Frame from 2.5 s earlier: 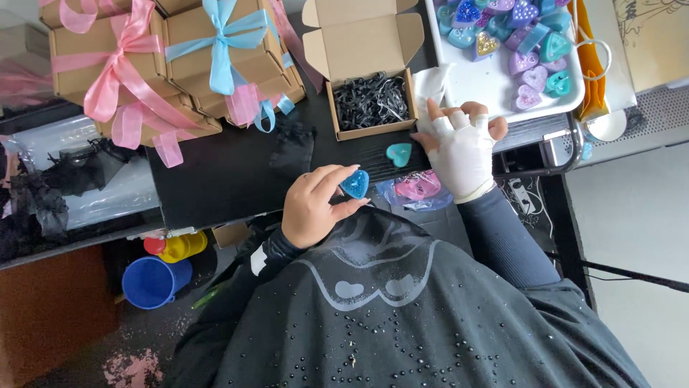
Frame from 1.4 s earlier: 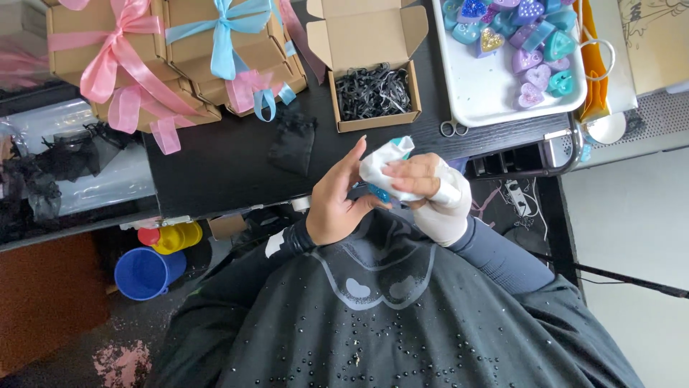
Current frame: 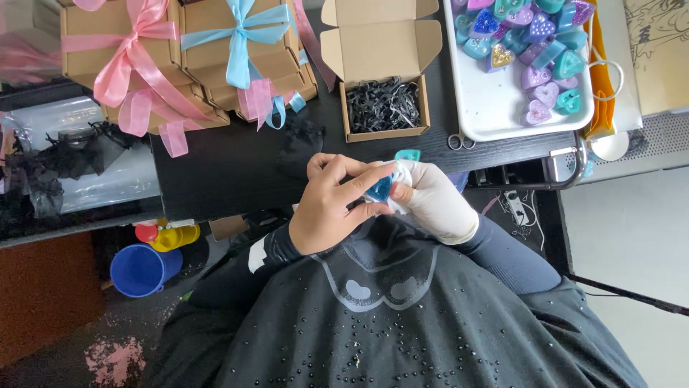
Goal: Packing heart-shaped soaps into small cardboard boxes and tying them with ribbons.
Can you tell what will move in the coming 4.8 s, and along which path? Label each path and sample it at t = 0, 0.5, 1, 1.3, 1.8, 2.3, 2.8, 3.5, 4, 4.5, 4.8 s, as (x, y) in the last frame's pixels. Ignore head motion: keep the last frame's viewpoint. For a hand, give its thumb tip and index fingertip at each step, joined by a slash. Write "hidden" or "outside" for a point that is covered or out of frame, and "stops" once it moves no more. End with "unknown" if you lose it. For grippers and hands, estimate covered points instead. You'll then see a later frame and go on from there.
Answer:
blue heart-shaped soap: (380, 189) (372, 187) (371, 178) (369, 170) (355, 156) stops
teal heart-shaped soap: (407, 155) (407, 155) (407, 155) (407, 155) (407, 155) (407, 155) (398, 169) (389, 183) (402, 191) (396, 185) (391, 203)
white wiping cloth: (399, 183) (401, 191) (409, 178) (391, 216) (464, 176) (449, 176) (413, 179) (404, 192) (431, 176) (400, 213) (429, 175)
left hand: (388, 214)/(392, 166) (380, 202)/(368, 174) (363, 198)/(374, 158) (353, 190)/(366, 152) (353, 172)/(354, 143) (414, 176)/(413, 137) (406, 199)/(400, 153) (397, 208)/(398, 167) (391, 207)/(401, 193) (382, 194)/(364, 138) (388, 205)/(391, 189)
right hand: (391, 184)/(371, 176) (382, 206)/(384, 187) (412, 183)/(410, 159) (390, 231)/(372, 217) (459, 178)/(453, 162) (442, 179)/(437, 163) (409, 197)/(399, 164) (395, 203)/(386, 185) (433, 194)/(427, 162) (386, 220)/(379, 218) (426, 183)/(423, 174)

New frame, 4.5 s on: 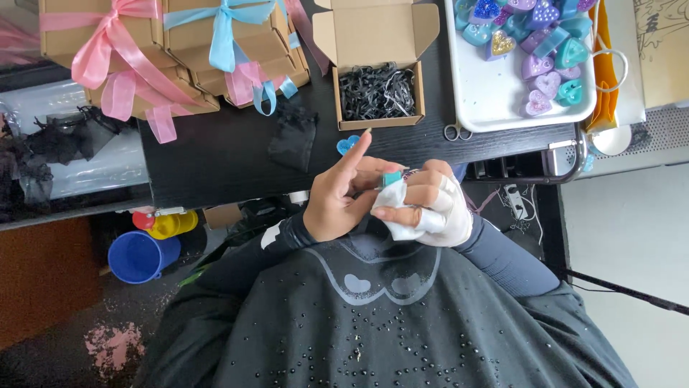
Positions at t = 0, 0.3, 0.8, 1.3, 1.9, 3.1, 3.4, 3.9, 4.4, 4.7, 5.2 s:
blue heart-shaped soap: (348, 145) (348, 145) (348, 145) (348, 145) (348, 145) (348, 145) (348, 145) (348, 145) (348, 145) (348, 145) (359, 171)
teal heart-shaped soap: (392, 180) (387, 198) (401, 199) (394, 151) (414, 148) stops
white wiping cloth: (396, 209) (427, 170) (422, 181) (454, 144) (436, 96) (471, 83) stops
black organza drawstring pouch: hidden hidden hidden hidden hidden hidden (121, 129) (203, 164) (342, 174) (341, 165) (347, 166)
left hand: (379, 189)/(361, 132) (384, 200)/(388, 184) (388, 191)/(411, 185) (388, 160)/(406, 153) (388, 164)/(412, 156) (118, 145)/(69, 111) (136, 127)/(90, 105) (234, 164)/(191, 113) (344, 193)/(347, 130) (345, 187)/(343, 124) (352, 189)/(352, 127)
right hand: (383, 215)/(375, 213) (424, 178)/(421, 169) (407, 208)/(400, 182) (451, 148)/(473, 142) (443, 114)/(445, 85) (487, 117)/(474, 108) (481, 124)/(468, 109) (482, 125)/(479, 112) (401, 166)/(372, 142) (378, 182)/(375, 136) (366, 189)/(366, 149)

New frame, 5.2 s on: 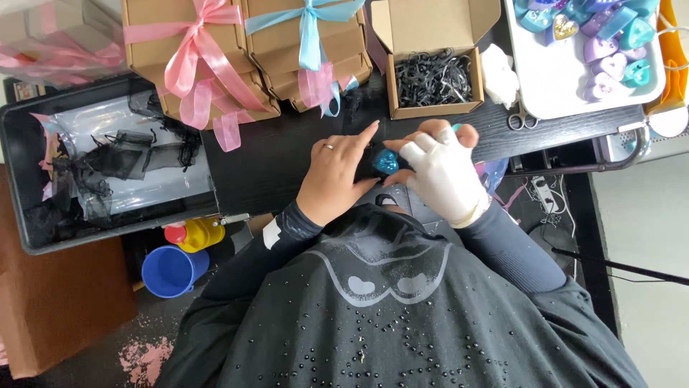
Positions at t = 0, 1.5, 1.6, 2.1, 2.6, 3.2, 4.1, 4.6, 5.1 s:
blue heart-shaped soap: (386, 162) (362, 170) (361, 169) (351, 172) (350, 175) (432, 100) (407, 91) (401, 93) (399, 85)
black organza drawstring pouch: (369, 162) (364, 168) (364, 166) (355, 167) (353, 167) (435, 90) (410, 85) (401, 88) (398, 79)
black organza drawstring pouch: (364, 110) (364, 110) (364, 110) (364, 110) (364, 110) (364, 110) (364, 110) (364, 110) (365, 129)
left hand: (374, 184)/(375, 123) (365, 156)/(367, 143) (364, 154)/(362, 137) (319, 137)/(321, 128) (330, 144)/(328, 134) (344, 152)/(343, 139) (354, 151)/(355, 134) (363, 150)/(359, 129) (360, 158)/(362, 149)
right hand: (389, 184)/(388, 144) (386, 164)/(390, 152) (390, 163)/(392, 148) (414, 177)/(409, 162) (354, 172)/(363, 148) (446, 74)/(447, 64) (414, 85)/(413, 43) (420, 85)/(396, 62) (437, 69)/(428, 51)

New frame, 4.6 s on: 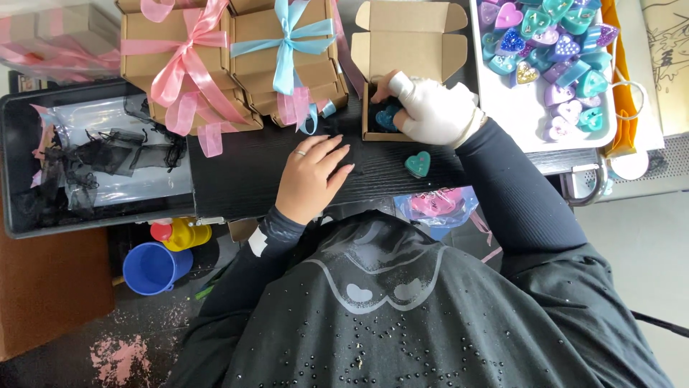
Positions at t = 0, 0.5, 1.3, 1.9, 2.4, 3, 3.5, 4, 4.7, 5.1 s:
teal heart-shaped soap: (418, 164) (418, 164) (418, 164) (418, 164) (418, 164) (413, 168) (410, 167) (391, 168) (366, 170) (361, 173)
black organza drawstring pouch: (344, 140) (348, 151) (396, 187) (389, 183) (393, 191) (375, 169) (381, 174) (385, 170) (373, 164) (367, 166)
left hand: (348, 167)/(346, 147) (345, 175)/(347, 167) (411, 226)/(381, 129) (394, 211)/(390, 144) (405, 216)/(405, 150) (372, 186)/(380, 131) (371, 189)/(384, 136) (377, 190)/(378, 130) (364, 160)/(368, 146) (345, 149)/(339, 148)
right hand: (405, 112)/(383, 89) (420, 99)/(412, 83) (386, 182)/(408, 157) (382, 216)/(398, 193) (388, 219)/(401, 196) (410, 187)/(400, 152) (402, 193)/(407, 156) (368, 195)/(370, 144) (394, 165)/(382, 142) (402, 171)/(402, 137)

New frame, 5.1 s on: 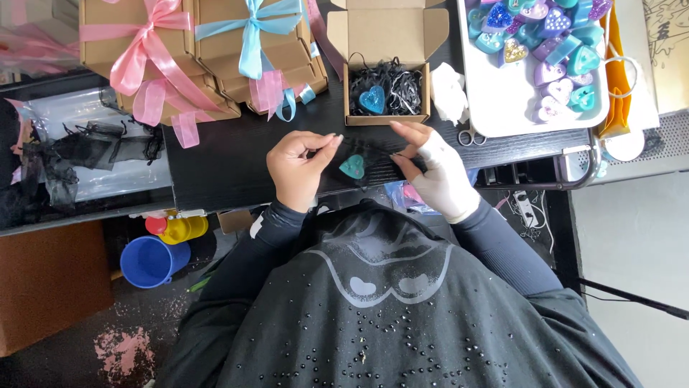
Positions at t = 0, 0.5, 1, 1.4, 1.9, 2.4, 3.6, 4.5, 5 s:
teal heart-shaped soap: (352, 166) (357, 166) (357, 168) (428, 121) (391, 133) (379, 132) (397, 137) stops
small cardboard box with black shredded filler: (386, 83) (386, 83) (386, 83) (385, 87) (371, 117) (371, 112) (376, 112) (377, 121) (382, 123)
black organza drawstring pouch: (371, 94) (371, 94) (371, 94) (371, 94) (371, 94) hidden (361, 124) (359, 133) (371, 140)
black organza drawstring pouch: (356, 160) (362, 161) (359, 160) (430, 110) (391, 125) (379, 122) (389, 121) (388, 133) (395, 136)
left hand: (337, 140)/(330, 139) (326, 142)/(313, 136) (343, 149)/(332, 133) (368, 128)/(367, 117) (354, 159)/(352, 154) (379, 141)/(374, 110) (387, 153)/(358, 109) (377, 143)/(357, 104) (401, 163)/(378, 127)
right hand: (397, 162)/(395, 126) (411, 166)/(406, 140) (370, 162)/(378, 149) (442, 104)/(447, 103) (398, 117)/(401, 99) (390, 124)/(389, 85) (381, 164)/(404, 124) (382, 165)/(399, 114) (390, 167)/(403, 120)

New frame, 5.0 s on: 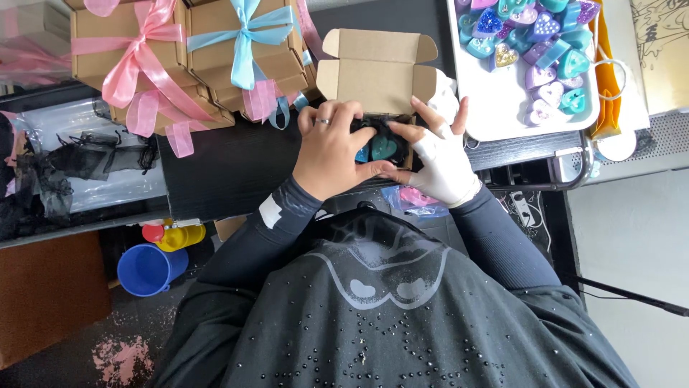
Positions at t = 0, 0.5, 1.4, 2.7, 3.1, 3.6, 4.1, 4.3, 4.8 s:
blue heart-shaped soap: (362, 152) (362, 152) (362, 152) (369, 162) (371, 163) hidden hidden hidden hidden
teal heart-shaped soap: (382, 148) (382, 148) (382, 148) (397, 153) (400, 156) hidden hidden hidden hidden
small cardboard box with black shredded filler: (374, 129) (375, 132) (372, 134) (386, 148) (385, 149) (387, 164) stops
black organza drawstring pouch: (385, 142) (389, 145) (389, 145) (400, 149) (401, 153) hidden hidden hidden hidden
left hand: (393, 169)/(370, 133) (386, 158)/(368, 123) (365, 155)/(319, 90) (367, 184)/(343, 121) (364, 182)/(347, 122) (364, 218)/(345, 148) (364, 187)/(323, 140) (359, 182)/(320, 137) (361, 185)/(353, 176)
right hand: (383, 173)/(393, 126) (379, 176)/(397, 139) (379, 174)/(425, 132) (394, 184)/(417, 112) (398, 187)/(415, 120) (401, 197)/(429, 149) (459, 182)/(434, 124) (440, 171)/(425, 127) (455, 192)/(436, 174)

